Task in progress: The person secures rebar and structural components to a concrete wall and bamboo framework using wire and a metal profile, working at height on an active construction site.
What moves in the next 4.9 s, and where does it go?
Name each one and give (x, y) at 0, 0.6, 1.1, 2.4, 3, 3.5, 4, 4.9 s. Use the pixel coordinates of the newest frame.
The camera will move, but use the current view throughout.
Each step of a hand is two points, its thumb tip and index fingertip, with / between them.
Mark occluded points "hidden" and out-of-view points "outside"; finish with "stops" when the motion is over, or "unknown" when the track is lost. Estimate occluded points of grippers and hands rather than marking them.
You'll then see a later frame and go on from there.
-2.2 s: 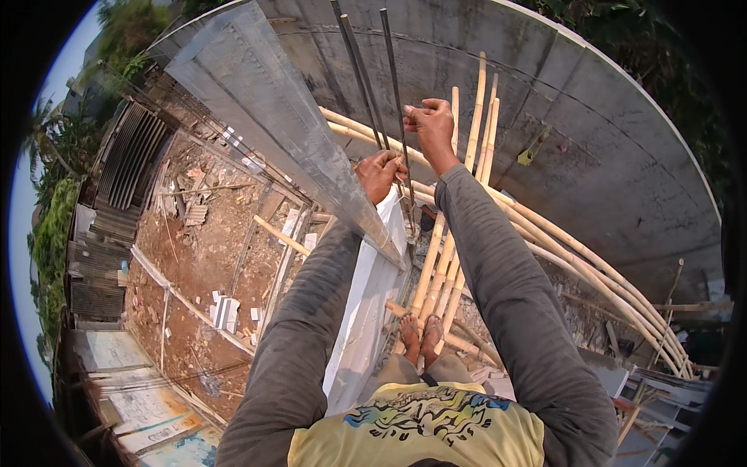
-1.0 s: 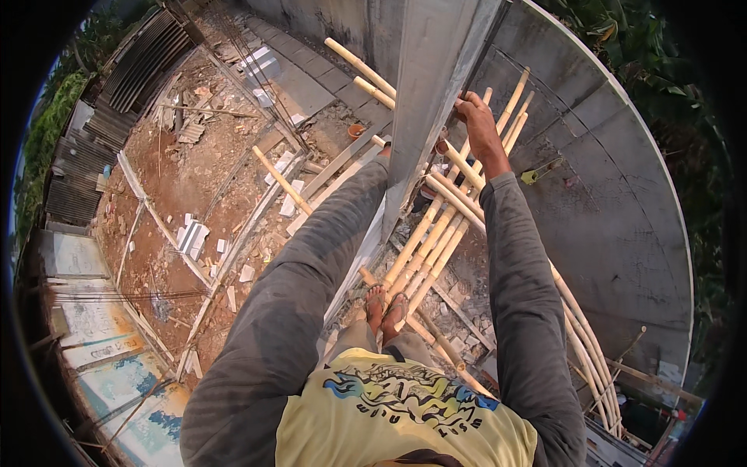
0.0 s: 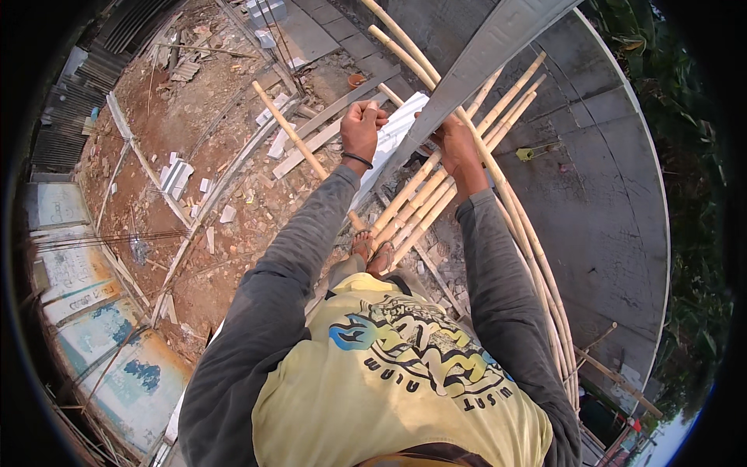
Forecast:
thin white string: hidden (414, 140) (419, 138) (421, 135) (394, 155) hidden hidden (400, 131)
left hand: (381, 109)/(386, 112) (382, 176)/(385, 176) (382, 176)/(386, 176) (367, 177)/(378, 172) (373, 189)/(380, 182) (253, 177)/(264, 162) (394, 135)/(400, 123) (389, 109)/(386, 115)
right hand: (437, 111)/(425, 110) (434, 117)/(419, 117) (440, 110)/(428, 110) (435, 113)/(423, 114) (440, 113)/(427, 112) (436, 114)/(427, 113) (434, 113)/(426, 114) (417, 138)/(410, 141)

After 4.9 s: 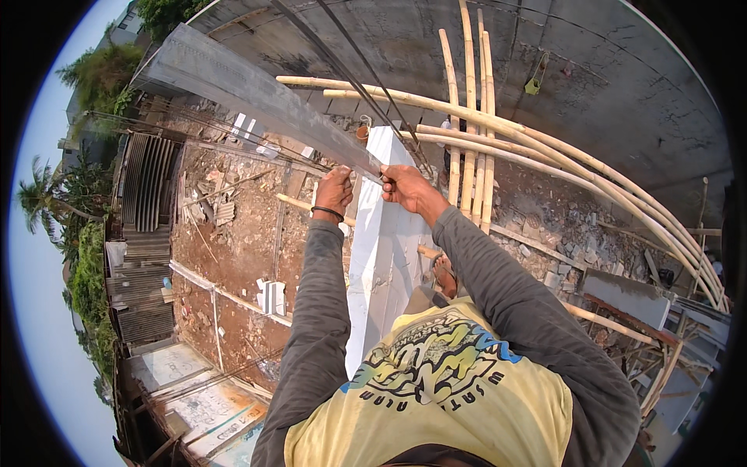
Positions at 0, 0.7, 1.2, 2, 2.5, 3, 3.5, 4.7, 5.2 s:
thin white string: (366, 174) (379, 173) (381, 162) (373, 195) (377, 172) (378, 169) (379, 167) (373, 180) (370, 172)
left hand: (346, 166)/(347, 172) (355, 169)/(364, 170) (362, 162)/(368, 161) (375, 211)/(378, 211) (352, 163)/(375, 161) (373, 157)/(382, 160) (374, 155)/(384, 154) (367, 177)/(373, 180) (364, 176)/(367, 177)
right hand: (383, 169)/(381, 175) (389, 165)/(387, 166) (398, 150)/(397, 154) (372, 182)/(371, 181) (374, 181)/(373, 184) (374, 181)/(374, 185) (374, 182)/(372, 186) (374, 212)/(375, 213) (368, 167)/(382, 148)

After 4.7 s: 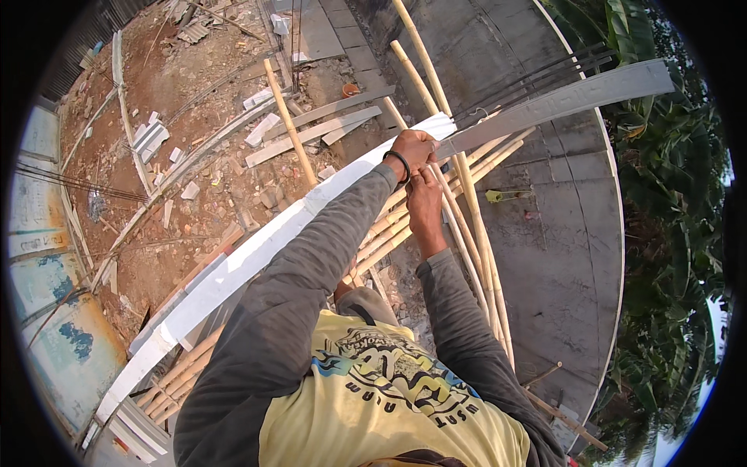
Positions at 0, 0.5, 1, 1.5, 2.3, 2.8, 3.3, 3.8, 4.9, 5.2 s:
thin white string: (441, 149) (441, 141) (439, 142) (353, 219) (270, 251) (231, 287) (236, 330) (186, 416) outside outside
left hand: (439, 143)/(437, 148) (437, 138)/(433, 141) (429, 135)/(423, 138) (333, 245)/(330, 248) (194, 304)/(195, 310) (204, 323)/(205, 325) (217, 358)/(216, 353) outside unknown
right hand: (415, 169)/(408, 169) (447, 138)/(467, 140) (444, 148)/(463, 150) (392, 179)/(385, 172) (361, 193)/(347, 198) (278, 256)/(275, 240) (257, 296)/(261, 292) (214, 316)/(219, 312) (134, 391)/(137, 384) (124, 406)/(127, 401)

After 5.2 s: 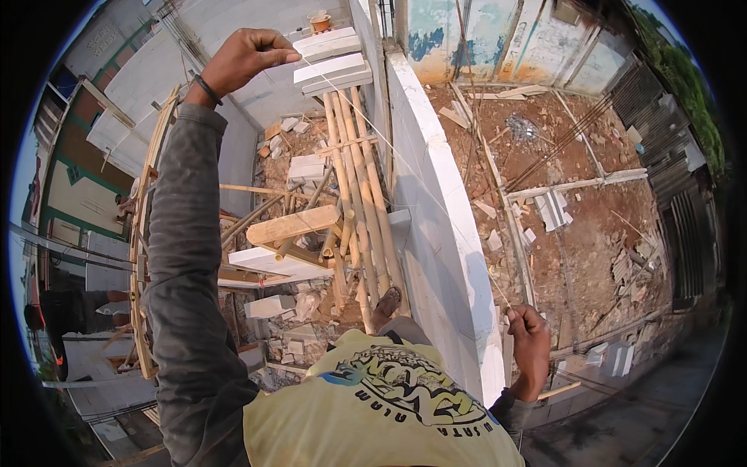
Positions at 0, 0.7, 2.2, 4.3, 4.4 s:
thin white string: (411, 170) (397, 86) outside (395, 8) (394, 12)
left hand: (295, 55)/(289, 57) outside outside outside outside
right hand: (513, 312)/(511, 319) (540, 216)/(537, 223) outside outside outside

